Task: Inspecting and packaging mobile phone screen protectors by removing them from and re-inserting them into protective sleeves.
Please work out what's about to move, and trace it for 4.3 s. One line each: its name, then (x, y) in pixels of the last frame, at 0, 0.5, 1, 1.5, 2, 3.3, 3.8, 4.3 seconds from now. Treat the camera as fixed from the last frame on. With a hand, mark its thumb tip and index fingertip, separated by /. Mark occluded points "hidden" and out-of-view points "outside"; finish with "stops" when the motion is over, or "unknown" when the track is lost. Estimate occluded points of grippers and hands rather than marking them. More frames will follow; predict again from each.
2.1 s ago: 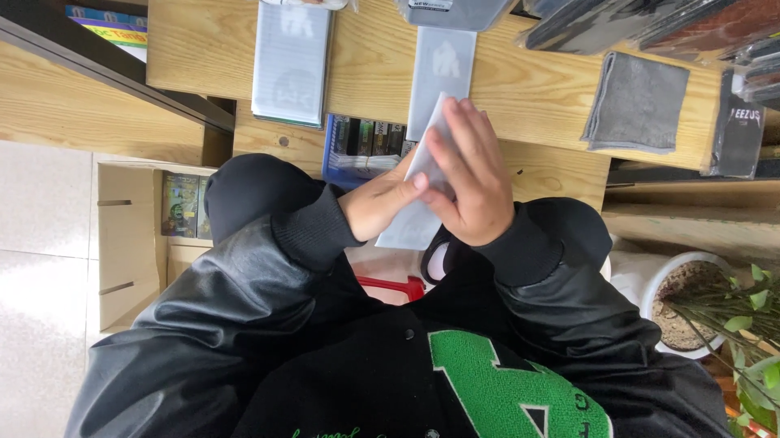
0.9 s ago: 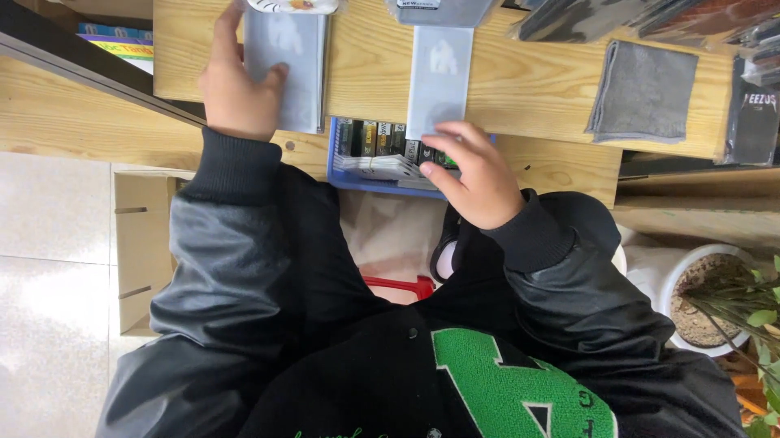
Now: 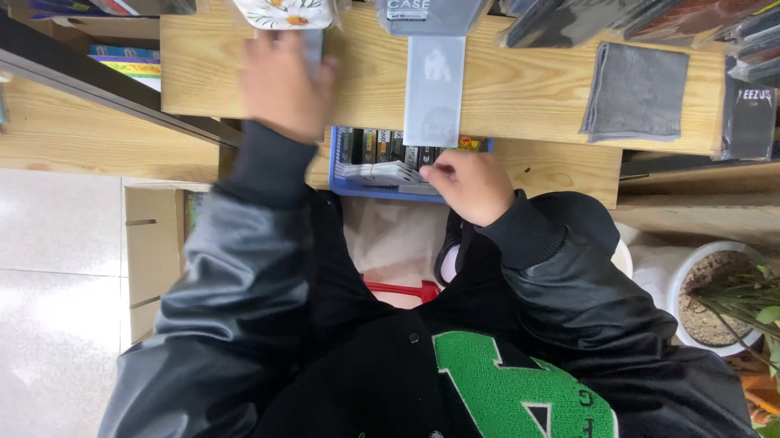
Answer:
white sleeve with screen protector inside: (310, 55) (290, 75) stops
white translucent protective sleeve: (434, 89) (434, 91) (435, 90) (436, 88) (424, 92) (412, 167) (411, 162) (392, 153)
black glass screen protector with gorilla logo: hidden hidden hidden hidden hidden (416, 101) (416, 87) (381, 63)
left hand: (326, 62)/(296, 36) (421, 165)/(415, 128) (421, 172)/(418, 135) (422, 168)/(417, 134) (414, 144)/(394, 100) (377, 132)/(459, 138) (374, 123)/(456, 150) (353, 116)/(429, 124)
right hand: (424, 168)/(439, 184) (443, 132)/(461, 144) (453, 133)/(454, 141) (455, 129)/(454, 139) (442, 133)/(437, 143) (401, 218)/(401, 218) (406, 214)/(402, 210) (441, 168)/(431, 171)

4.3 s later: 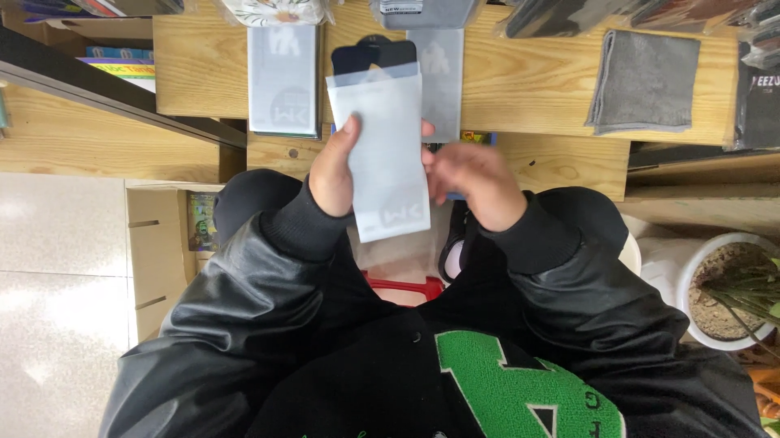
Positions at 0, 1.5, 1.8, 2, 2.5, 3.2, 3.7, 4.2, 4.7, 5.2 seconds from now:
white translucent protective sleeve: (385, 153) (423, 252) (411, 283) (410, 286) (385, 173) (369, 158) (384, 170) (391, 190) (391, 188) (383, 170)
black glass screen protector with gorilla logo: (374, 58) (502, 152) (440, 202) (427, 217) (388, 167) (377, 159) (388, 167) (403, 190) (404, 190) (389, 164)
left hand: (345, 115)/(426, 121) (425, 184)/(489, 218) (414, 167)/(479, 213) (409, 155)/(475, 196) (344, 114)/(421, 124) (330, 106)/(407, 121) (345, 115)/(418, 124) (381, 134)/(443, 141) (379, 140)/(443, 149) (345, 119)/(418, 134)
right hand: (440, 165)/(430, 168) (613, 81)/(543, 84) (528, 115)/(475, 115) (504, 132)/(470, 110) (427, 230)/(418, 161) (396, 291)/(355, 243) (397, 268)/(362, 222) (431, 219)/(400, 156) (442, 206)/(433, 130) (392, 282)/(353, 233)

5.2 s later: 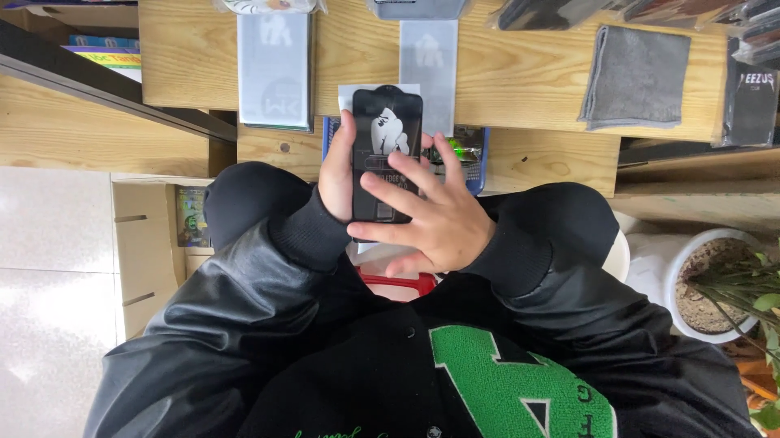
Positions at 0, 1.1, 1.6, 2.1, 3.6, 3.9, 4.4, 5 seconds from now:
white translucent protective sleeve: (380, 164) (381, 187) (338, 107) (344, 103) (407, 152) (381, 134) (373, 176) (352, 139)
black glass screen protector with gorilla logo: (386, 158) (407, 193) (381, 152) (386, 151) (417, 198) (408, 182) (405, 173) (354, 129)
left hand: (342, 112)/(416, 128) (388, 141)/(444, 169) (330, 109)/(409, 117) (338, 110)/(418, 125) (406, 155)/(453, 179) (381, 146)/(441, 168) (369, 123)/(430, 120) (300, 89)/(394, 93)
right hand: (389, 277)/(349, 228) (452, 186)/(445, 104) (380, 291)/(341, 238) (384, 279)/(342, 236) (449, 188)/(444, 109) (451, 174)/(450, 93) (452, 182)/(454, 92) (419, 234)/(396, 156)

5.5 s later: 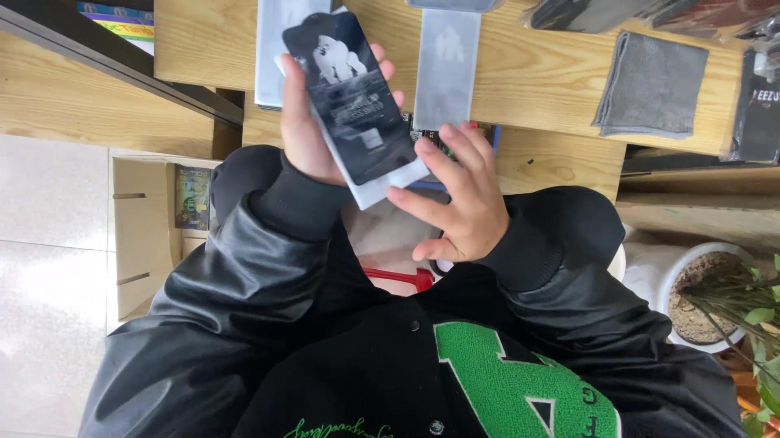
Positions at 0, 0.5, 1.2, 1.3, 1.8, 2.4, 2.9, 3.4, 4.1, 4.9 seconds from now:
white translucent protective sleeve: (362, 134) (356, 129) (357, 144) (356, 148) (394, 145) (385, 165) (398, 173) (419, 161) (383, 132) (392, 137)
black glass screen protector with gorilla logo: (351, 97) (355, 105) (363, 110) (372, 112) (419, 130) (408, 139) (421, 163) (438, 161) (483, 142) (490, 149)
left hand: (285, 59)/(366, 42) (289, 63)/(362, 50) (303, 69)/(374, 67) (323, 69)/(380, 70) (424, 144)/(411, 71) (410, 121)/(408, 67) (416, 143)/(429, 83) (467, 214)/(447, 93) (376, 101)/(396, 96) (402, 110)/(394, 127)
right hand: (423, 264)/(389, 192) (432, 240)/(405, 175) (429, 252)/(402, 183) (428, 262)/(394, 196) (442, 235)/(408, 171) (436, 270)/(395, 203) (457, 240)/(413, 178) (460, 172)/(477, 90) (541, 110)/(455, 107) (555, 124)/(447, 121)

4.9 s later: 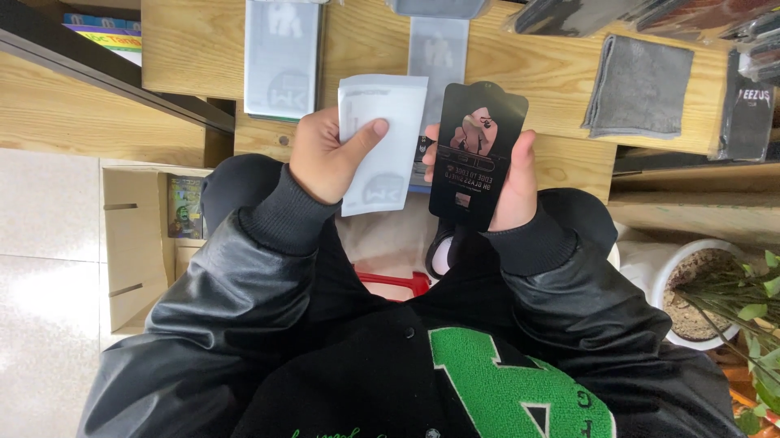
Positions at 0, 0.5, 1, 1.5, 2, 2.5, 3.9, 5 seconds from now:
white translucent protective sleeve: (379, 145) (379, 151) (381, 154) (382, 158) (408, 153) (409, 160) (402, 155) (399, 178)
black glass screen protector with gorilla logo: (477, 156) (476, 156) (475, 155) (479, 158) (481, 158) (474, 163) (512, 134) (435, 130)
left hand: (388, 118)/(381, 135) (390, 114)/(381, 115) (390, 115)/(383, 131) (392, 120)/(385, 130) (411, 156)/(396, 159) (406, 161)/(417, 141) (407, 149)/(413, 146) (412, 147)/(408, 161)
right hand: (540, 129)/(433, 128) (531, 128)/(452, 117) (520, 155)/(468, 116) (532, 131)/(454, 128) (526, 168)/(508, 83) (502, 181)/(507, 87) (570, 130)/(572, 89) (426, 161)/(448, 108)

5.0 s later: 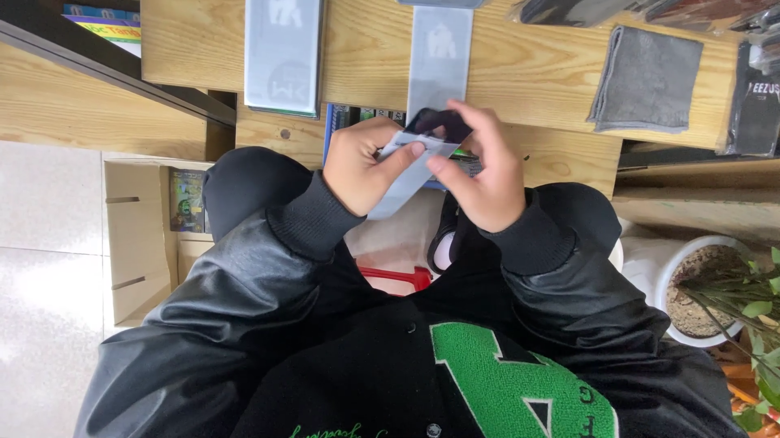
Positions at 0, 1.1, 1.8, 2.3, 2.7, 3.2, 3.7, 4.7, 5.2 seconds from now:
white translucent protective sleeve: (402, 174) (414, 179) (399, 166) (408, 149) (436, 177) (429, 166) (430, 169) (413, 143) (416, 138)
left hand: (415, 142)/(412, 156) (437, 161)/(433, 154) (394, 116)/(393, 131) (365, 104)/(386, 129) (426, 149)/(424, 162) (417, 136)/(415, 151) (422, 138)/(414, 157) (400, 112)/(399, 131) (425, 141)/(418, 153)
right hand: (430, 157)/(452, 102) (441, 152)/(446, 128) (391, 207)/(381, 194) (392, 209)/(387, 217) (446, 147)/(443, 162) (437, 149)/(446, 163) (417, 163)/(419, 170) (413, 162)/(417, 177) (425, 163)/(419, 177)

